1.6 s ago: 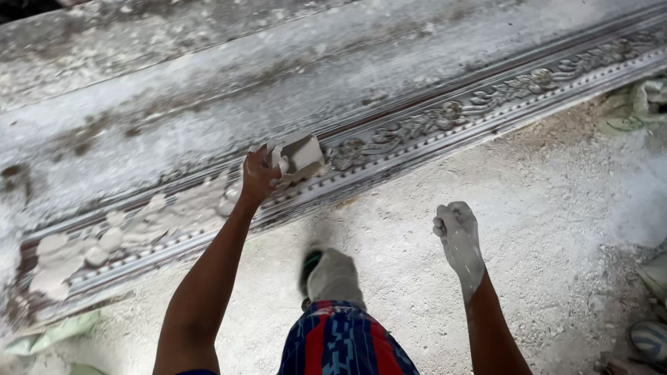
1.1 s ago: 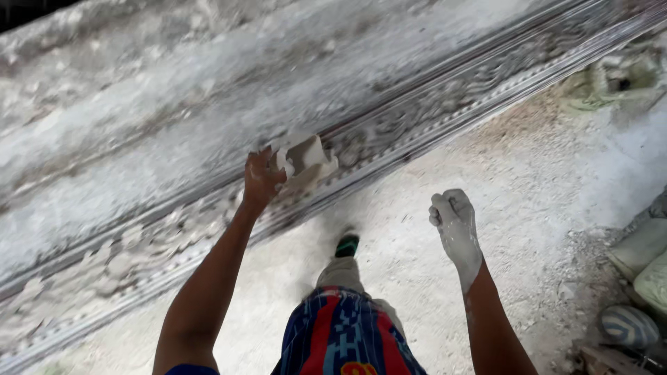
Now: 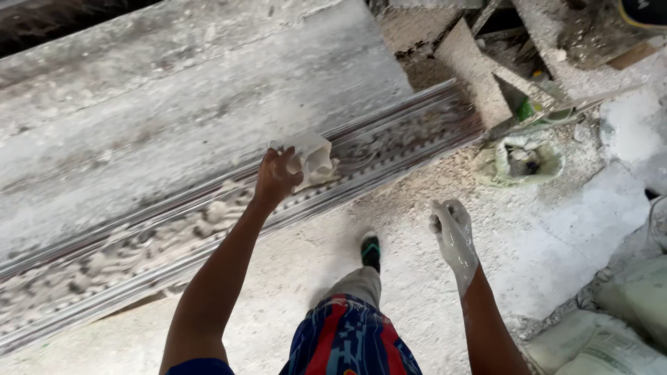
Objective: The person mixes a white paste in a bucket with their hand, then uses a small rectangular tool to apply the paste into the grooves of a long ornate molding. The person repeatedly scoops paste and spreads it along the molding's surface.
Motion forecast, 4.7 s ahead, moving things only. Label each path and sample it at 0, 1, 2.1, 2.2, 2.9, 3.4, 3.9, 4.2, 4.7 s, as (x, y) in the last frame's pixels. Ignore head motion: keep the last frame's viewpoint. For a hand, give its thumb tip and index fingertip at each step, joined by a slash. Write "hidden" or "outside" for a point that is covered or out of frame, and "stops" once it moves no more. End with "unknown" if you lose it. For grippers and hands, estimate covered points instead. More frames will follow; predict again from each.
small rectangular plastic scoop: (310, 156) (461, 94) (222, 205) (183, 223) outside outside outside outside outside
left hand: (303, 169)/(293, 142) (459, 115)/(449, 95) (232, 198)/(226, 190) (204, 206)/(201, 205) (37, 305)/(9, 296) outside outside outside outside
right hand: (435, 206)/(442, 212) (459, 91)/(440, 104) (331, 140)/(322, 143) (304, 149)/(296, 149) (116, 204)/(117, 204) outside outside outside outside

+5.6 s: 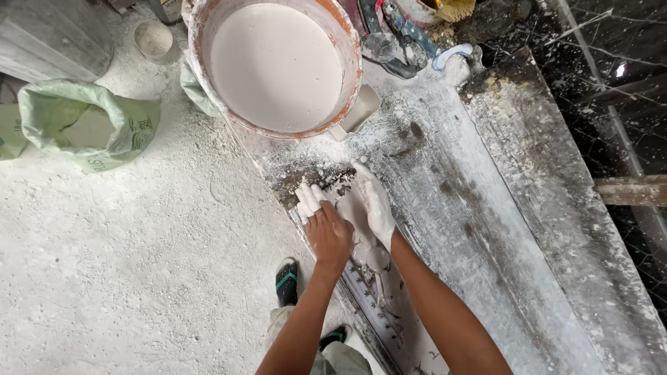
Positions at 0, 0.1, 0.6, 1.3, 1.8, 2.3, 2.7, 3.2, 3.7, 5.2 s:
left hand: (341, 218)/(321, 199) (339, 217)/(319, 198) (356, 244)/(334, 228) outside outside outside outside outside outside outside
right hand: (368, 183)/(354, 164) (351, 191)/(346, 163) (363, 232)/(364, 202) outside outside outside outside outside outside outside

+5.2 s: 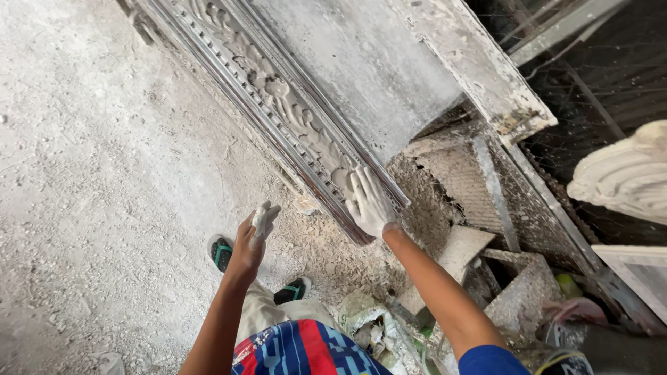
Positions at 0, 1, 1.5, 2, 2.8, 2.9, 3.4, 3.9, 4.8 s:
left hand: (261, 230)/(266, 203) (174, 114)/(196, 116) (166, 112)/(192, 116) (183, 96)/(206, 100) (172, 111)/(179, 114) (168, 110)/(175, 112) (169, 99)/(182, 101) (118, 38)/(145, 52) outside/(116, 20)
right hand: (349, 193)/(356, 167) (285, 133)/(280, 108) (283, 126)/(280, 107) (265, 113)/(273, 90) (222, 61)/(223, 35) (231, 72)/(231, 46) (235, 74)/(228, 46) (205, 34)/(208, 7) (184, 10)/outside

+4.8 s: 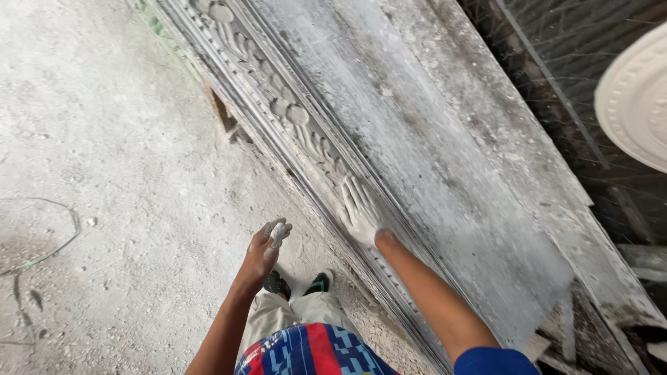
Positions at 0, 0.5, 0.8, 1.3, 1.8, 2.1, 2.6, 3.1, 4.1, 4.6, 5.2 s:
left hand: (281, 231)/(284, 221) (251, 229)/(255, 220) (237, 216)/(245, 206) (222, 170)/(228, 167) (220, 118)/(228, 122) (203, 104)/(212, 108) (160, 59)/(179, 69) (129, 24)/(157, 39) (85, 29)/(118, 48) (39, 10)/(76, 28) outside
right hand: (339, 205)/(344, 178) (297, 147)/(300, 120) (305, 157)/(309, 130) (289, 136)/(283, 110) (284, 149)/(285, 134) (261, 109)/(261, 79) (220, 55)/(227, 28) (221, 57)/(236, 36) (195, 13)/outside outside outside

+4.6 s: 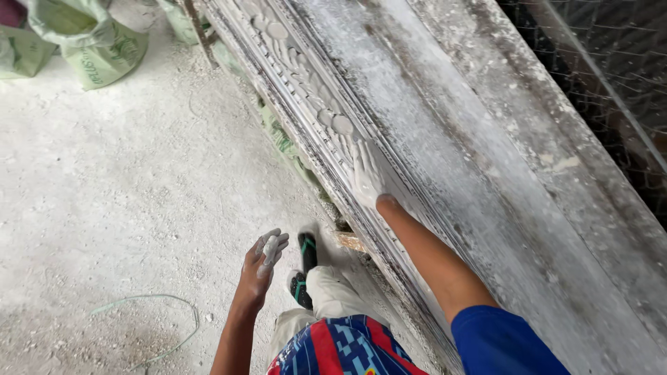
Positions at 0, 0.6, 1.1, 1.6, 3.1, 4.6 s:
left hand: (272, 244)/(278, 232) (268, 182)/(271, 179) (277, 154)/(281, 155) (245, 97)/(262, 105) (191, 29)/(213, 43) (192, 29)/(217, 41)
right hand: (347, 165)/(356, 137) (317, 138)/(333, 114) (325, 153)/(332, 133) (290, 95)/(299, 69) (244, 39)/(244, 17) (293, 101)/(302, 79)

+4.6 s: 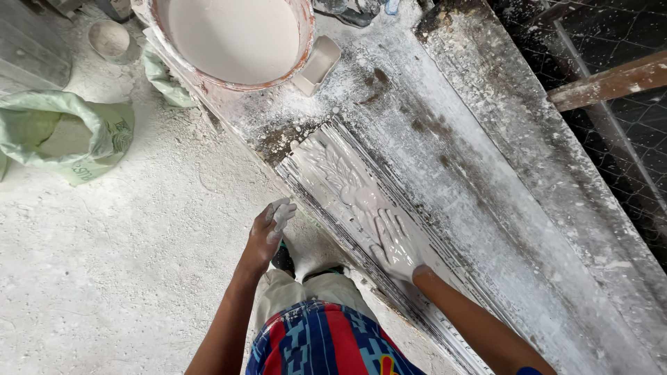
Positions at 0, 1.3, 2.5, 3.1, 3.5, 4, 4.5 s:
small rectangular plastic scoop: (318, 64) (318, 64) (337, 75) outside (236, 23) (237, 46) (245, 14)
left hand: (284, 225)/(290, 201) (325, 228)/(318, 214) (321, 86)/(311, 64) (246, 18)/outside (247, 51)/(252, 46) (226, 33)/(221, 15) outside
right hand: (372, 243)/(375, 212) (430, 293)/(432, 279) (415, 262)/(409, 257) (401, 232)/(393, 228) (402, 234)/(395, 229) (401, 243)/(396, 239) (406, 258)/(400, 253)

